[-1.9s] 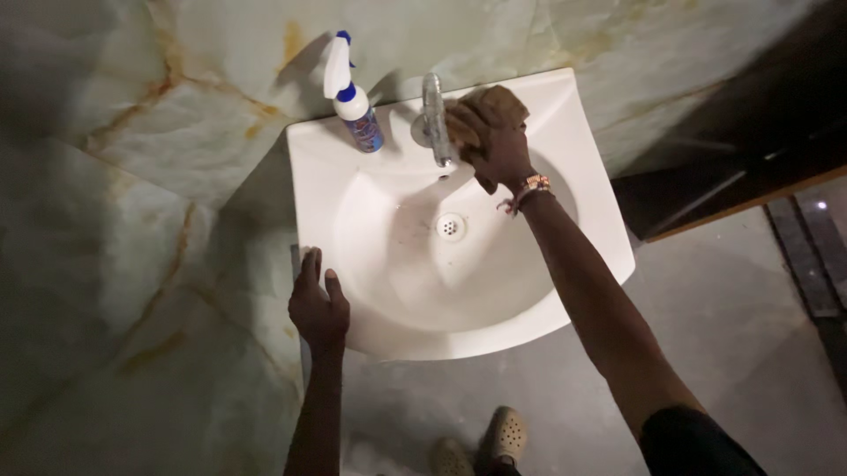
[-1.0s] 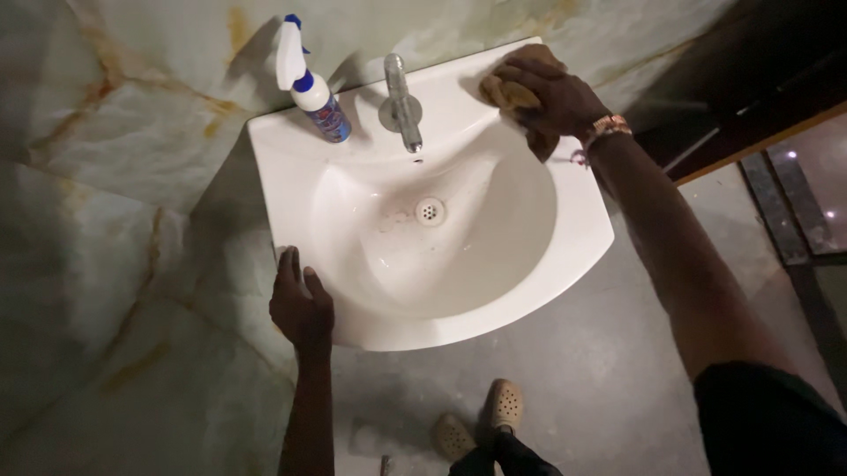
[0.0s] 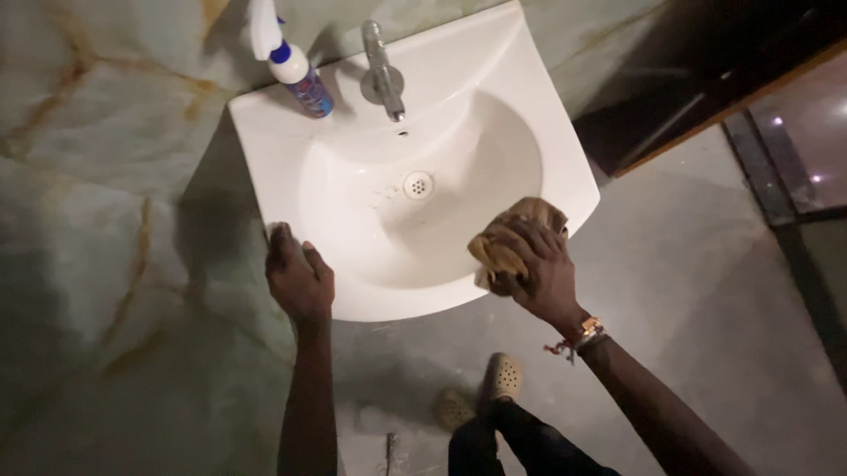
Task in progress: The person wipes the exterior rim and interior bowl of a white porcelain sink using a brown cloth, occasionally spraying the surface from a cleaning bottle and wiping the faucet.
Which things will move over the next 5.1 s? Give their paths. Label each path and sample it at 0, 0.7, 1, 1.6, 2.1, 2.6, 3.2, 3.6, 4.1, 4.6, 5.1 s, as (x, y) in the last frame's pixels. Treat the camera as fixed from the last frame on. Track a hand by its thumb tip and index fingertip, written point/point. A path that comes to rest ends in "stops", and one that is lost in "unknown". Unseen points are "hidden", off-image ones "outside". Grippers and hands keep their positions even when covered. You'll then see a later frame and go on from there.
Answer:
brown cleaning cloth: (516, 239) (512, 73) (511, 74) (554, 183) (507, 100) (520, 113) (549, 187) (518, 240) (500, 262) (554, 152) (508, 75)
left hand: (303, 241)/(280, 222) (308, 242)/(276, 217) (315, 242)/(278, 216) (323, 243)/(284, 212) (329, 238)/(287, 210) stops
right hand: (500, 274)/(498, 237) (504, 93)/(512, 43) (499, 100)/(509, 46) (544, 199)/(546, 160) (477, 113)/(495, 63) (503, 144)/(502, 91) (524, 212)/(535, 170) (498, 262)/(515, 229) (509, 286)/(492, 254) (566, 168)/(560, 126) (516, 85)/(515, 42)

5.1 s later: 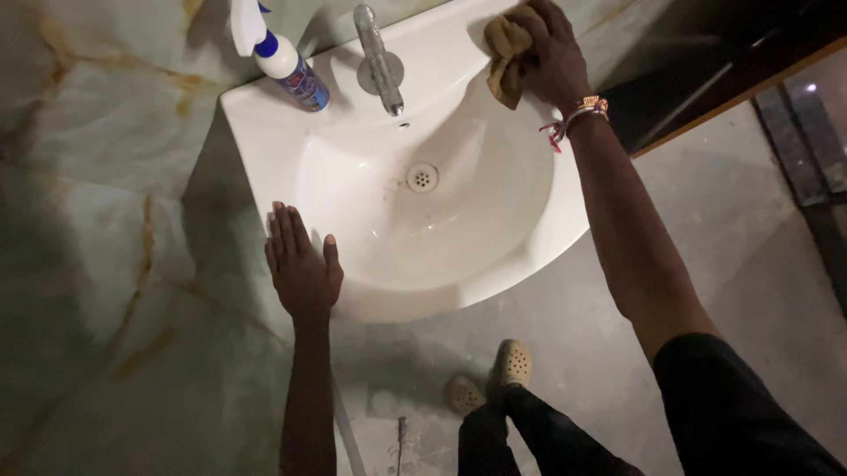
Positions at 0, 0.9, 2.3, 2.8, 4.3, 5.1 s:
brown cleaning cloth: (512, 50) (552, 200) (569, 154) (546, 113) (383, 294) (403, 301)
left hand: (328, 235)/(289, 208) (325, 234)/(288, 208) (319, 229)/(291, 204) (321, 228)/(291, 203) (321, 233)/(279, 207) (469, 269)/(437, 261)
right hand: (522, 60)/(519, 12) (535, 234)/(542, 197) (556, 176)/(563, 122) (542, 145)/(557, 85) (541, 133)/(591, 86) (552, 117)/(591, 105)

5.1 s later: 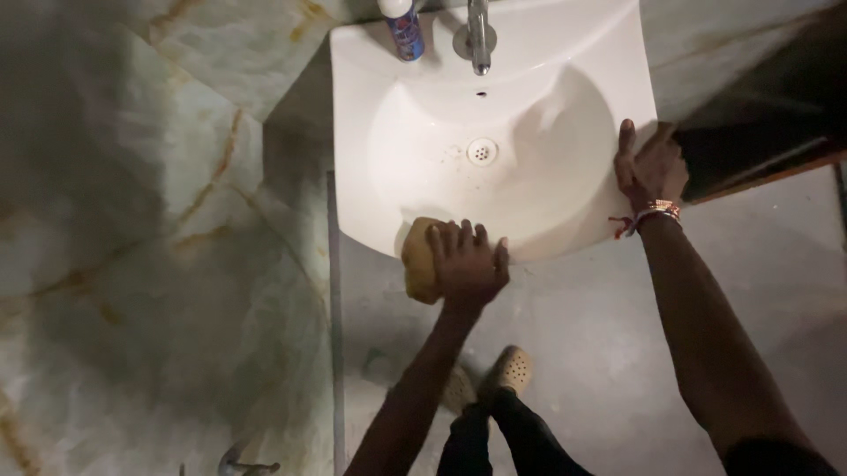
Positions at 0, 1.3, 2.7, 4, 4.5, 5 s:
brown cleaning cloth: (431, 259) (342, 207) (333, 69) (397, 226) (357, 182) (344, 79)
left hand: (502, 243)/(474, 231) (388, 212)/(381, 189) (356, 69)/(338, 38) (430, 237)/(437, 213) (384, 180)/(366, 142) (360, 84)/(337, 54)
right hand: (623, 123)/(664, 123) (609, 133)/(670, 134) (614, 135)/(660, 144) (619, 132)/(674, 134) (620, 137)/(684, 133) (621, 134)/(663, 136)

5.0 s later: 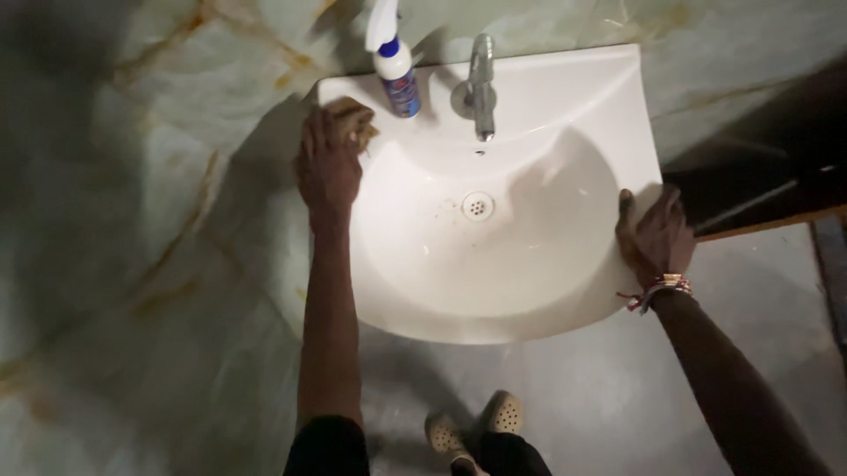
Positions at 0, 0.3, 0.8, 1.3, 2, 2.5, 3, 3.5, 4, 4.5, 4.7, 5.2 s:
brown cleaning cloth: (337, 132) (331, 100) (343, 136) (369, 192) (407, 272) (512, 300) (508, 294) (439, 288) (412, 261) (376, 231) (369, 214) (367, 150)
left hand: (354, 139)/(330, 109) (336, 101)/(302, 73) (370, 147)/(353, 110) (384, 198)/(394, 173) (439, 274)/(434, 249) (550, 286)/(541, 269) (536, 305)/(532, 276) (453, 303)/(449, 273) (415, 276)/(413, 245) (384, 240)/(365, 203) (378, 229)/(355, 191) (372, 155)/(353, 122)
right hand: (621, 194)/(661, 195) (624, 196)/(659, 194) (627, 194)/(660, 195) (620, 195)/(665, 193) (628, 191)/(672, 186) (629, 190)/(673, 188) (635, 184)/(675, 180) (639, 185)/(671, 182) (640, 185)/(671, 184) (638, 186)/(666, 190) stops

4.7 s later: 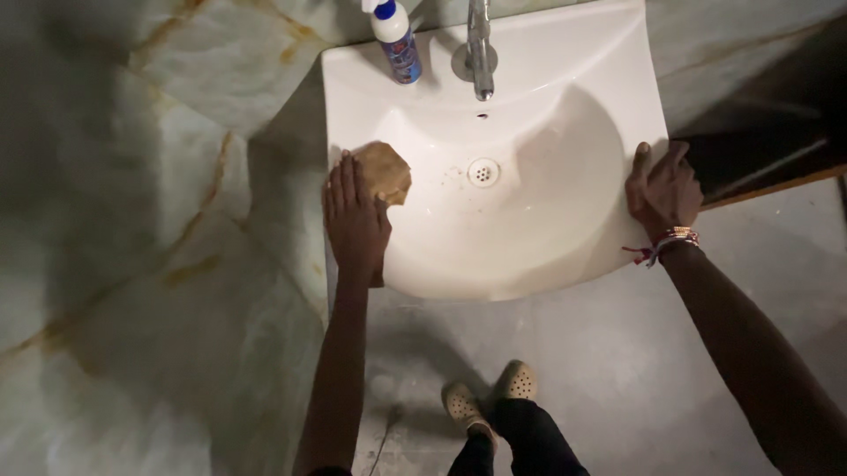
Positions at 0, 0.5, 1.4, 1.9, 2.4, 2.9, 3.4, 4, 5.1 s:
brown cleaning cloth: (371, 182) (367, 119) (354, 88) (371, 162) (411, 228) (511, 248) (544, 236) (516, 253) (514, 227)
left hand: (380, 198)/(356, 160) (372, 124)/(352, 90) (363, 99)/(338, 59) (384, 185)/(361, 145) (444, 246)/(419, 216) (591, 266)/(559, 224) (630, 270)/(599, 219) (503, 253)/(491, 229) (490, 219)/(463, 184)
right hand: (642, 147)/(673, 152) (639, 151)/(668, 154) (636, 146)/(673, 143) (637, 143)/(680, 138) (635, 136)/(673, 133) (648, 139)/(675, 141) (647, 151)/(669, 134) (651, 136)/(672, 144) (551, 227)/(533, 215)

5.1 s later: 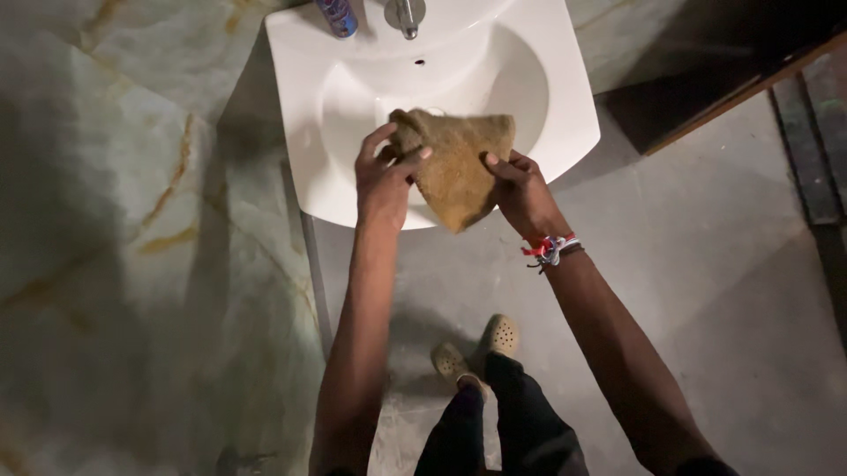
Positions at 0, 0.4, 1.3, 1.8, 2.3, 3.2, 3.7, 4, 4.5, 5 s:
brown cleaning cloth: (455, 163) (454, 197) (459, 201) (465, 191) (486, 234) (461, 188) (435, 223) (471, 210) (547, 163) (540, 166)
left hand: (430, 154)/(403, 125) (430, 174)/(418, 149) (391, 184)/(433, 173) (465, 223)/(448, 198) (474, 244)/(475, 192) (380, 157)/(347, 127) (332, 164)/(286, 167) (335, 157)/(292, 131) (342, 155)/(307, 129) (345, 157)/(307, 126)
right hand: (489, 157)/(475, 152) (487, 180)/(480, 162) (489, 237)/(480, 170) (464, 216)/(478, 187) (484, 227)/(479, 201) (530, 158)/(552, 114) (382, 246)/(393, 199) (451, 220)/(455, 199) (531, 168)/(549, 130) (537, 138)/(585, 100)

